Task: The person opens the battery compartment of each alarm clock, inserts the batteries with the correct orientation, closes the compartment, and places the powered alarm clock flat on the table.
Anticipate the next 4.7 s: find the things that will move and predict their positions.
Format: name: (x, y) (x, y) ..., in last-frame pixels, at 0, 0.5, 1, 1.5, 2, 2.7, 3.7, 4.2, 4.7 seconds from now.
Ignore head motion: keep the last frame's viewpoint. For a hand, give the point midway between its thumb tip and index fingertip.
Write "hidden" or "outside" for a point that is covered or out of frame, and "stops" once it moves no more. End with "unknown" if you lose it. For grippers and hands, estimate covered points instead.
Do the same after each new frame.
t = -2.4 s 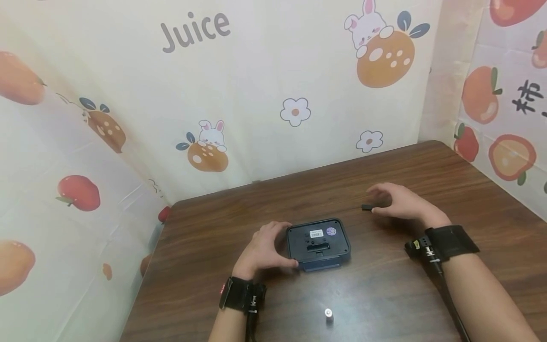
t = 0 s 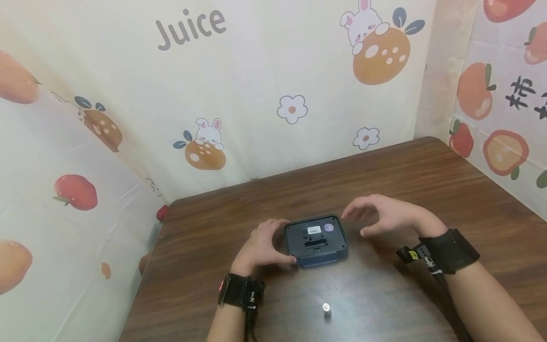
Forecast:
right hand: (353, 227) (354, 238) (356, 251) (356, 269) (349, 283) (334, 296) (328, 313) stops

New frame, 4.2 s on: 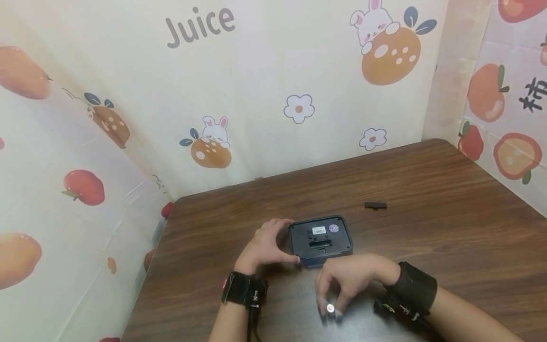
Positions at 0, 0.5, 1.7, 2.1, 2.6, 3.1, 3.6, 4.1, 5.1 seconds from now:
yellow AA battery: (331, 311) (331, 310) (323, 298) (322, 287) (326, 268) (326, 248) (324, 233) (324, 236) (323, 240)
right hand: (332, 317) (332, 316) (322, 304) (321, 293) (325, 272) (324, 247) (322, 230) (321, 234) (320, 241)

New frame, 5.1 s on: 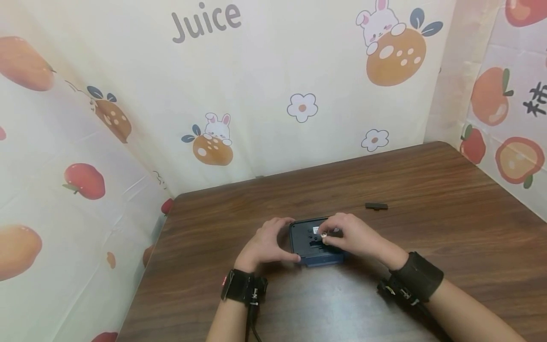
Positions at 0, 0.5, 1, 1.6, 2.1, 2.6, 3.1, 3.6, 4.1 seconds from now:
right hand: (322, 240) (322, 242) (322, 242) (317, 245) (317, 252) stops

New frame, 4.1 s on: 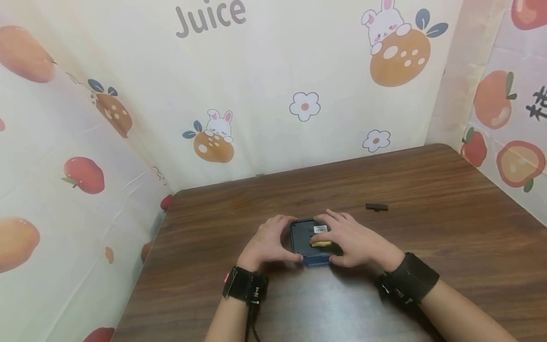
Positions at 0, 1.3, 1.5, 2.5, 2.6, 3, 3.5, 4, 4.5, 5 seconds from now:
right hand: (320, 253) (321, 255) (321, 255) (321, 245) (320, 244) (320, 233) (326, 216) (351, 194) (377, 182) (380, 184)

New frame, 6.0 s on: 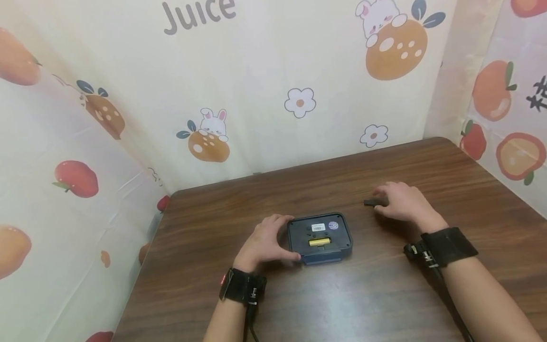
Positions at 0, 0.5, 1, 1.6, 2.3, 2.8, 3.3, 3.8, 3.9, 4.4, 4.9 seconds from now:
black battery compartment cover: (374, 202) (372, 201) (373, 202) (374, 202) (369, 196) (359, 198) (348, 203) (336, 213) (333, 217) (322, 232) (316, 238)
right hand: (377, 202) (376, 202) (376, 207) (375, 205) (368, 200) (359, 202) (352, 210) (343, 218) (341, 221) (329, 234) (323, 242)

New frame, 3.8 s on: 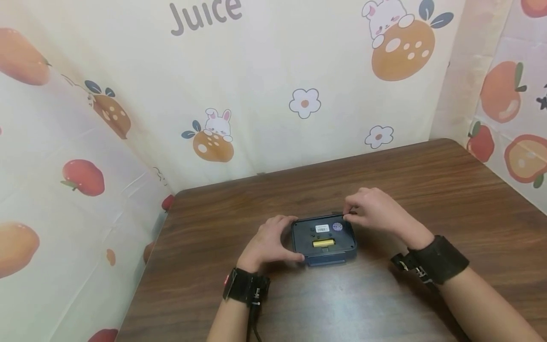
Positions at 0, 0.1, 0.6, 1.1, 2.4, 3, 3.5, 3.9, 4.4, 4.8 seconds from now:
black battery compartment cover: (341, 214) (338, 218) (328, 233) (322, 238) (319, 243) stops
right hand: (348, 219) (346, 222) (334, 235) (328, 243) (324, 251) (320, 232) stops

